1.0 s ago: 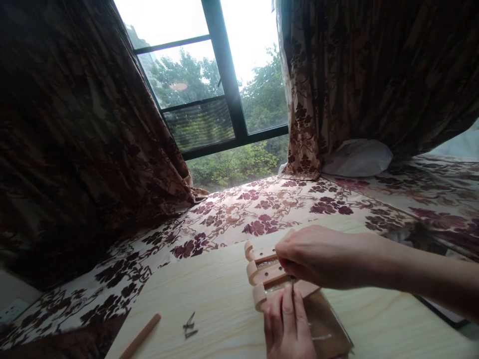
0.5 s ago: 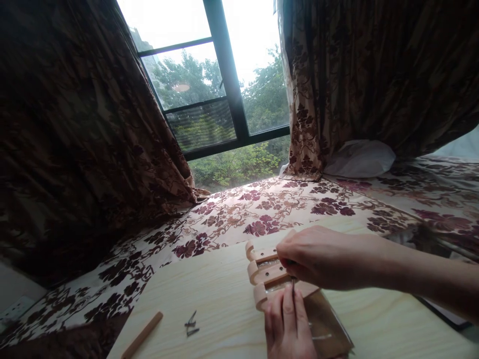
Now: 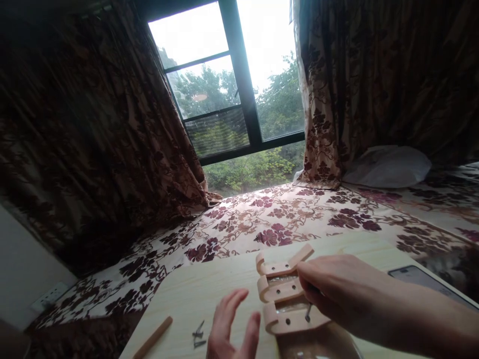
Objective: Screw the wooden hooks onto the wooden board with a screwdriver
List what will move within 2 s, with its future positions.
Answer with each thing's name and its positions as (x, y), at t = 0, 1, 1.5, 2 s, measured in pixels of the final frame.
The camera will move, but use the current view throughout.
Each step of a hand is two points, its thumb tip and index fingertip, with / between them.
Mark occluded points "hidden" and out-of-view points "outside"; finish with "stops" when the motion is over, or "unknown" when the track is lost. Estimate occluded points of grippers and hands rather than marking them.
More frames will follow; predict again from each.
screwdriver with dark handle: (312, 297) (305, 290) (310, 296) (311, 298)
left hand: (294, 314)/(276, 285) (270, 297)/(271, 281) unknown
right hand: (313, 291)/(316, 304) (300, 280)/(308, 293) (313, 290)/(315, 299) (309, 285)/(315, 299)

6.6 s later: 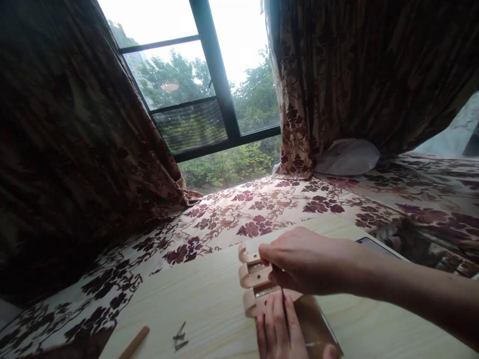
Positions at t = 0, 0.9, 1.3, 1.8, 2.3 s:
left hand: (327, 334)/(287, 296) (333, 340)/(287, 296) (325, 337)/(285, 296) (322, 330)/(285, 295) (335, 343)/(285, 295)
right hand: (276, 271)/(272, 269) (277, 269)/(283, 275) (280, 272)/(281, 276) (278, 271)/(273, 270) (276, 267)/(275, 267)

